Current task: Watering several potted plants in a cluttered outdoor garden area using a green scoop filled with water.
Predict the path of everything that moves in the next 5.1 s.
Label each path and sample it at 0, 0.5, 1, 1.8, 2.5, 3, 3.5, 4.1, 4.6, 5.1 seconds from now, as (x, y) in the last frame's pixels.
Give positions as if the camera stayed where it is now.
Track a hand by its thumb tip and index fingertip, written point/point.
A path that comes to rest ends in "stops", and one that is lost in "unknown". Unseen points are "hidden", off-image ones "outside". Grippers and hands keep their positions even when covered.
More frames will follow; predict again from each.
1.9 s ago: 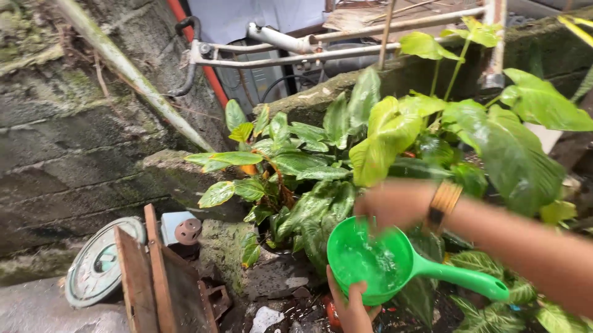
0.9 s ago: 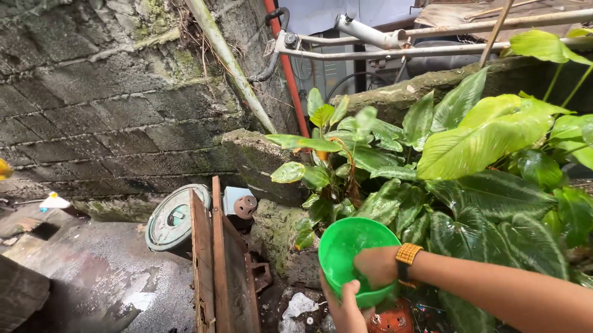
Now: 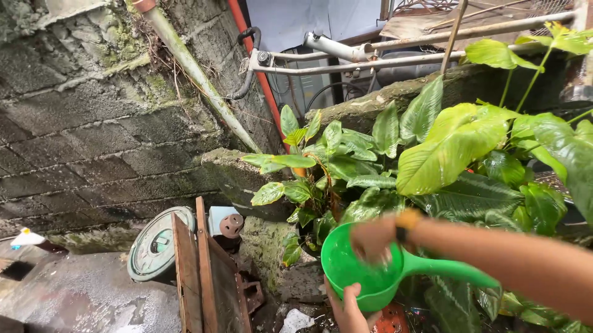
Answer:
green plastic water scoop: (364, 267) (369, 263) (386, 247) (375, 214) (374, 220) (327, 201) (288, 201) (377, 218) (401, 231) (447, 237)
left hand: (354, 282)/(326, 274) (359, 277)/(329, 273) (375, 262)/(345, 252) (364, 232)/(344, 220) (359, 236)/(338, 222) (305, 214)/(309, 209) (268, 214)/(265, 209) (361, 238)/(349, 220) (381, 250)/(363, 228) (431, 250)/(406, 229)
right hand: (373, 263)/(368, 263) (365, 236)/(354, 226) (371, 140)/(364, 116) (383, 102)/(385, 80) (387, 175)/(382, 168) (408, 178)/(414, 172) (416, 184)/(422, 177) (379, 237)/(374, 231) (434, 83)/(441, 57) (446, 244)/(444, 244)

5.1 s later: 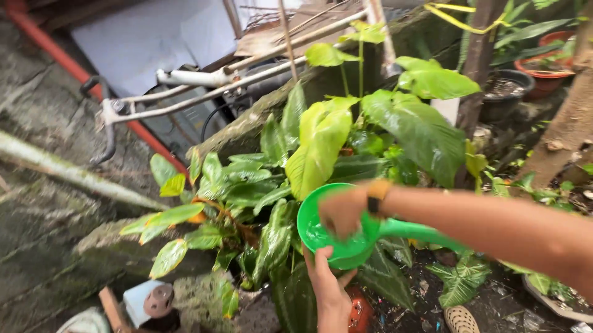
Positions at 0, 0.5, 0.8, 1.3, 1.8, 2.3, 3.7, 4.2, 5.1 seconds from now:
green plastic water scoop: (338, 227) (379, 183) (409, 180) (418, 211) (517, 299) outside (579, 257) (556, 189) (532, 165)
left hand: (328, 246)/(308, 233) (373, 206)/(351, 198) (405, 198)/(377, 193) (424, 237)/(391, 228) (511, 329)/(458, 300) outside/(547, 292) (589, 280)/(524, 267) (558, 204)/(503, 196) (526, 173)/(485, 175)
right hand: (344, 230)/(343, 230) (385, 199)/(380, 192) (376, 136)/(376, 130) (443, 226)/(424, 212) (527, 332)/(504, 304) outside (567, 203)/(549, 188) (544, 214)/(538, 209) (501, 117)/(503, 104)

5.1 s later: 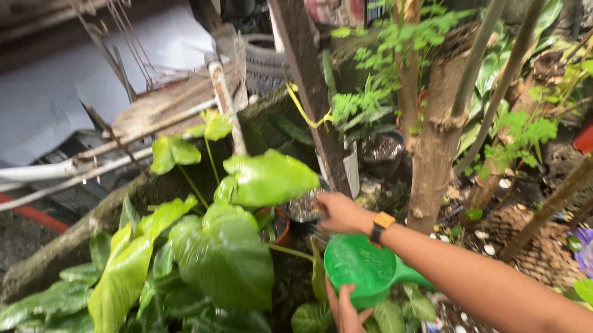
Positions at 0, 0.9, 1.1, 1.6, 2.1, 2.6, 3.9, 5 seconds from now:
green plastic water scoop: (361, 268) (385, 210) (386, 210) (398, 213) (396, 211) (393, 207) (399, 210) (302, 165)
left hand: (348, 284)/(327, 275) (373, 223)/(350, 217) (378, 221)/(358, 214) (388, 221)/(365, 217) (388, 221)/(368, 217) (387, 220)/(363, 215) (389, 219)/(365, 216) (291, 169)/(282, 173)
right hand: (321, 225)/(324, 211) (363, 117)/(363, 117) (389, 230)/(382, 216) (359, 130)/(361, 122) (399, 228)/(398, 224) (382, 221)/(389, 219) (363, 123)/(364, 122) (283, 110)/(285, 107)

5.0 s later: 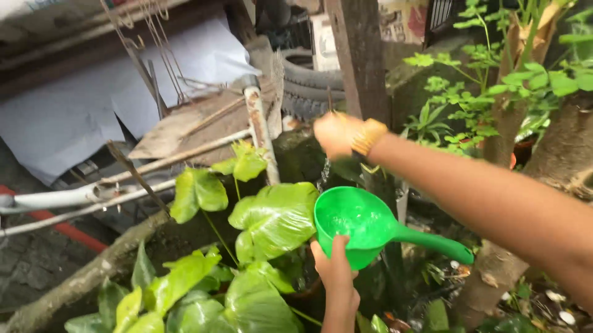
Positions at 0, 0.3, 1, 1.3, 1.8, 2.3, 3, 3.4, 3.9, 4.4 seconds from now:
green plastic water scoop: (356, 226) (351, 229) (438, 206) (457, 219) (472, 225) (511, 252) outside outside outside hidden
left hand: (343, 233)/(327, 231) (340, 238)/(336, 238) (418, 210)/(403, 197) (444, 229)/(412, 215) (457, 238)/(424, 221) (494, 264)/(452, 242) outside outside outside outside
right hand: (331, 147)/(334, 143) (358, 250)/(362, 240) (420, 184)/(422, 182) (452, 246)/(449, 243) (451, 145)/(449, 138) (500, 204)/(497, 201) outside outside outside unknown

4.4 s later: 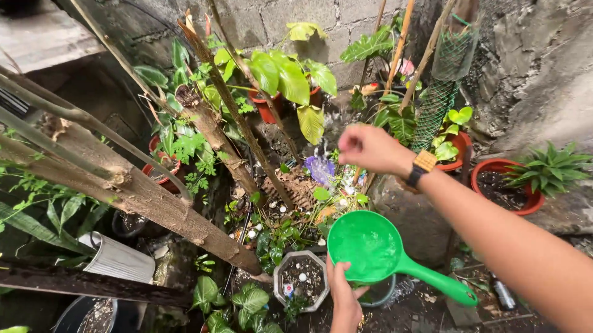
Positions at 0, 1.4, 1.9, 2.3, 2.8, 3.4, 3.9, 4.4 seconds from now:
green plastic water scoop: (367, 247) (313, 260) (344, 240) (359, 231) (368, 229) (384, 228) (376, 215) (368, 203)
left hand: (348, 265)/(333, 247) (295, 274)/(286, 266) (323, 242)/(317, 229) (338, 233)/(331, 223) (343, 222)/(338, 222) (359, 215)/(356, 213) unknown
right hand: (342, 160)/(344, 154) (276, 191)/(271, 193) (334, 220)/(329, 225) (359, 237)/(361, 233) (359, 213)/(365, 218) (421, 135)/(402, 133) (372, 239)/(378, 244) (380, 112)/(378, 120)

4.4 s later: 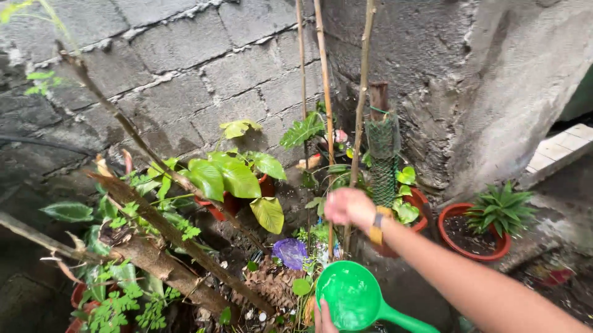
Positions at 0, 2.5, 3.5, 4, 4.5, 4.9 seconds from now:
green plastic water scoop: (350, 295) hidden hidden outside outside outside
right hand: (330, 200)/(331, 208) (310, 314)/(310, 293) (262, 290)/(259, 289) (260, 324)/(262, 325) (198, 271)/(187, 271) outside/(247, 332)

